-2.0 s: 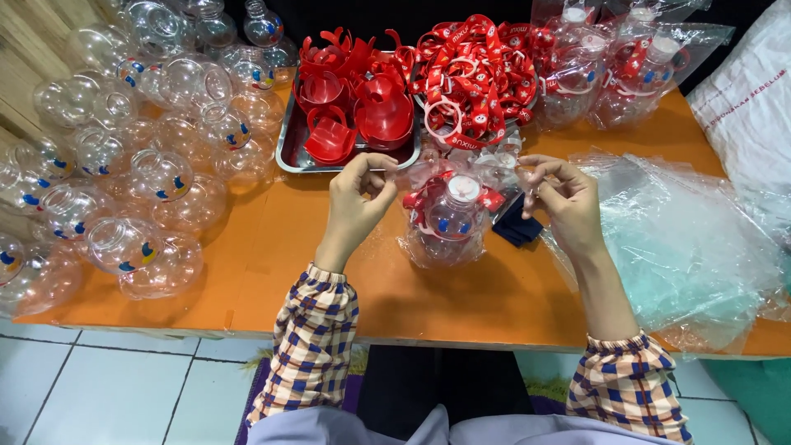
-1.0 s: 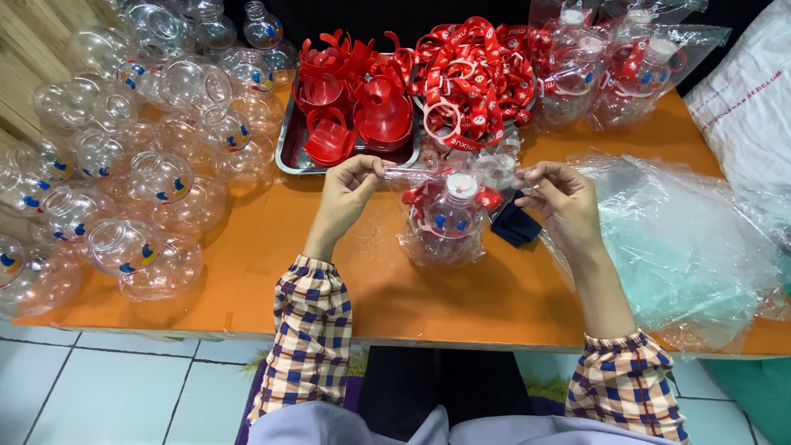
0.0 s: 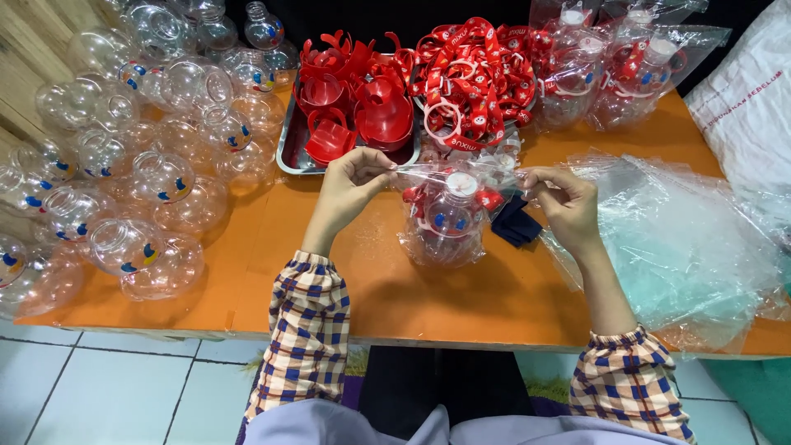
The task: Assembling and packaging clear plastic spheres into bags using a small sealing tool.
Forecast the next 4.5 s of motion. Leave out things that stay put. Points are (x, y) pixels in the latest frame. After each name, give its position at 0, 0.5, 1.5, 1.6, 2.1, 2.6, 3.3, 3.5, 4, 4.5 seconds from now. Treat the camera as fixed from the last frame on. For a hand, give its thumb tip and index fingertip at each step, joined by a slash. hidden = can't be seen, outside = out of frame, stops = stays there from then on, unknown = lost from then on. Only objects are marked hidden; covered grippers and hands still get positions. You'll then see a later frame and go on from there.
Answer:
left hand: (394, 177)/(393, 164) (387, 171)/(395, 150) (394, 184)/(401, 152) (404, 183)/(403, 149) (406, 178)/(414, 173) (419, 190)/(418, 161) (421, 187)/(419, 167) (416, 178)/(425, 179) (399, 189)/(409, 170) (394, 182)/(404, 172)
right hand: (530, 181)/(526, 188) (528, 178)/(517, 186) (514, 188)/(534, 163) (512, 191)/(525, 158) (508, 192)/(508, 184) (486, 193)/(489, 176) (483, 190)/(486, 172) (484, 188)/(486, 185) (491, 193)/(492, 174) (510, 188)/(511, 178)

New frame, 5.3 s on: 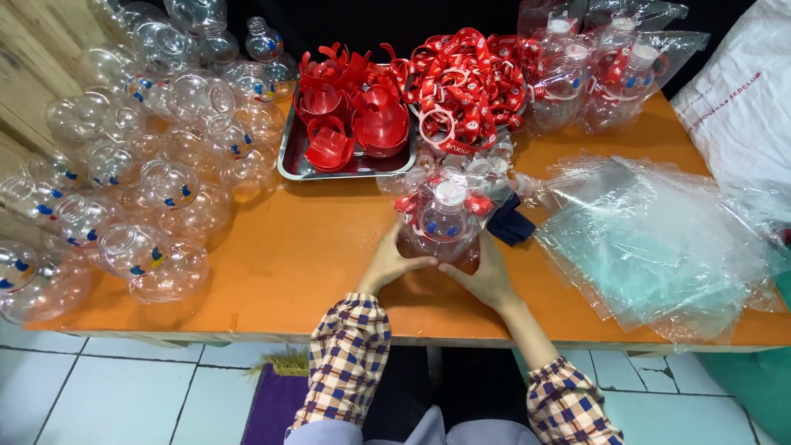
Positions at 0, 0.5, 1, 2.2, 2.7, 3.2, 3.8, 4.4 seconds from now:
clear bottle with red strap in plastic bag: (441, 219) (438, 223) (439, 220) (528, 149) (568, 117) (572, 130) (571, 129) (567, 124)
left hand: (437, 269)/(419, 222) (437, 265)/(408, 219) (438, 261)/(409, 217) (425, 244)/(397, 215) (376, 195)/(359, 184) (383, 192)/(360, 171) stops
right hand: (432, 265)/(469, 216) (431, 268)/(468, 224) (428, 272)/(463, 225) (486, 196)/(542, 166) (540, 167)/(596, 127) (545, 168)/(595, 145) (547, 167)/(592, 144) (530, 155)/(561, 135)

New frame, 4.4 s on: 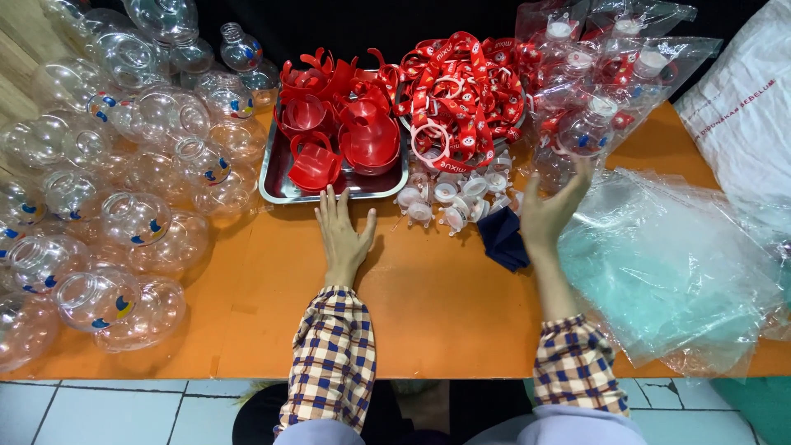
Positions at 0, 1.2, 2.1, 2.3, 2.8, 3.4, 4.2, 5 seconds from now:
clear snowman-shaped bottle: (213, 178) (213, 178) (221, 163) (233, 165) (328, 197) (360, 210) (366, 217) (366, 217)
folded navy blue cloth: (503, 239) (503, 239) (503, 239) (503, 239) (503, 239) (503, 239) (499, 230) (447, 245)
left hand: (374, 212)/(348, 189) (257, 174)/(206, 163) (242, 163)/(213, 156) (257, 165)/(232, 159) (349, 203)/(328, 197) (377, 225)/(352, 207) (374, 240)/(343, 206) (445, 285)/(445, 246)
right hand: (536, 175)/(570, 154) (430, 231)/(429, 217) (431, 230)/(430, 218) (433, 228)/(433, 216) (447, 217)/(449, 207) (467, 211)/(472, 199) (501, 225)/(516, 207) (467, 220)/(453, 216)

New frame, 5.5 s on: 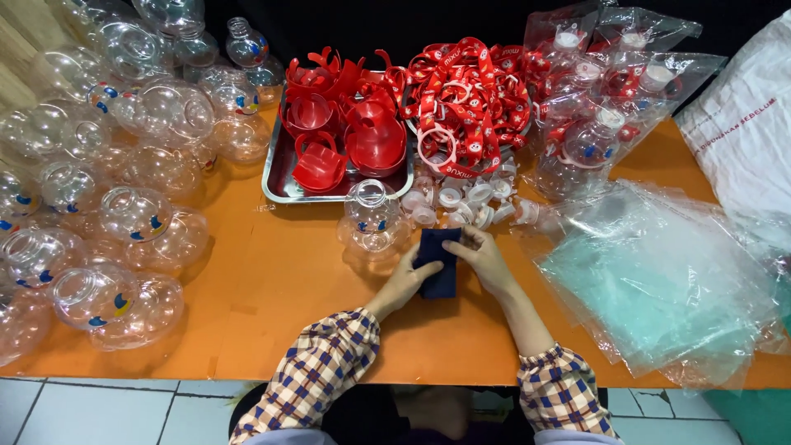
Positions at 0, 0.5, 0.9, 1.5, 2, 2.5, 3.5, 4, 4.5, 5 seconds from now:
clear snowman-shaped bottle: (373, 221) (373, 221) (373, 221) (373, 221) (373, 221) (373, 221) (373, 221) (401, 234) (399, 238) (400, 242)
folded navy blue cloth: (438, 262) (441, 271) (449, 258) (444, 245) (441, 259) (441, 258) (491, 223) (451, 235) (440, 247) (436, 252)
left hand: (445, 267)/(443, 245) (447, 276)/(452, 263) (440, 254)/(450, 250) (438, 249)/(443, 247) (430, 245)/(441, 248) (433, 252)/(436, 243) (366, 230)/(329, 197) (410, 265)/(382, 207) (401, 261)/(391, 236) (402, 266)/(393, 241)
right hand: (443, 245)/(445, 238) (433, 260)/(435, 252) (444, 247)/(447, 238) (436, 251)/(443, 237) (460, 254)/(437, 250) (469, 243)/(457, 225) (486, 229)/(490, 220) (448, 243)/(447, 222) (438, 252)/(430, 234) (433, 263)/(429, 235)

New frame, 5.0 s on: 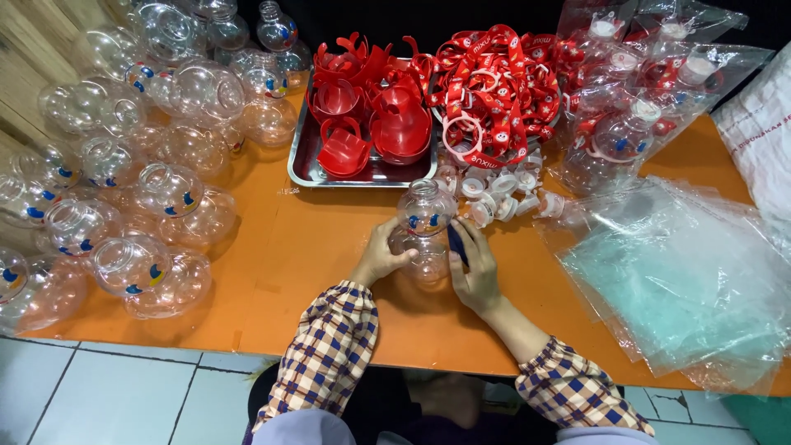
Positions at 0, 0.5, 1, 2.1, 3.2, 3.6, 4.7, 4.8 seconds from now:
clear snowman-shaped bottle: (423, 230) (425, 229) (425, 228) (429, 242) (427, 230) (413, 217) (430, 233) (429, 232)
left hand: (423, 254)/(416, 229) (423, 250)/(416, 227) (420, 249)/(416, 223) (433, 274)/(420, 239) (419, 244)/(419, 224) (394, 225)/(409, 206) (416, 240)/(426, 226) (414, 239)/(426, 225)
right hand: (455, 252)/(452, 224) (464, 246)/(458, 221) (449, 265)/(446, 233) (465, 245)/(457, 221) (469, 250)/(458, 227) (436, 275)/(460, 227) (465, 251)/(458, 225) (460, 256)/(464, 225)

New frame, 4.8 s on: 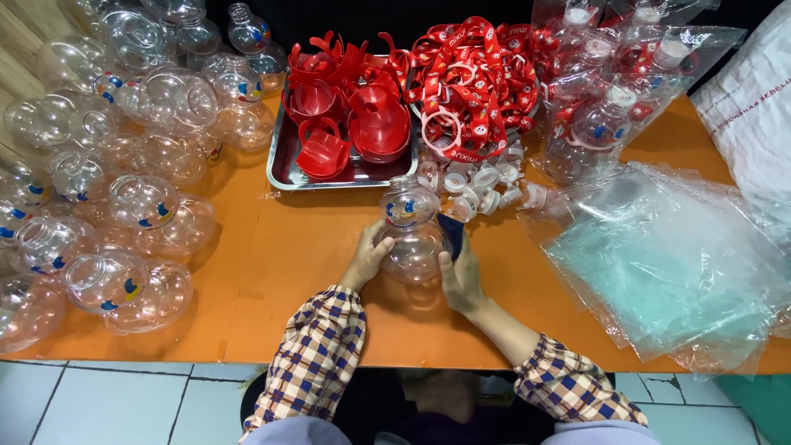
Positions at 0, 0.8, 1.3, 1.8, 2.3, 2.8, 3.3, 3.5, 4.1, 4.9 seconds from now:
clear snowman-shaped bottle: (412, 230) (411, 228) (413, 230) (409, 224) (403, 215) (399, 208) (400, 215) stops
folded navy blue cloth: (451, 234) (443, 237) (441, 237) (443, 223) (420, 238) (387, 256) (444, 222) (419, 248) (450, 216) (450, 230)
left hand: (397, 238)/(409, 223) (406, 242)/(409, 224) (418, 256)/(409, 227) (410, 247)/(400, 225) (393, 229)/(393, 208) (383, 217)/(392, 206) (364, 218)/(393, 203) (379, 215)/(399, 201) stops
right hand: (444, 253)/(447, 221) (442, 252)/(443, 220) (439, 251)/(441, 228) (446, 237)/(443, 215) (421, 261)/(413, 238) (398, 278)/(380, 270) (446, 250)/(450, 225) (425, 271)/(412, 257) (456, 243)/(453, 221) (432, 255)/(457, 234)

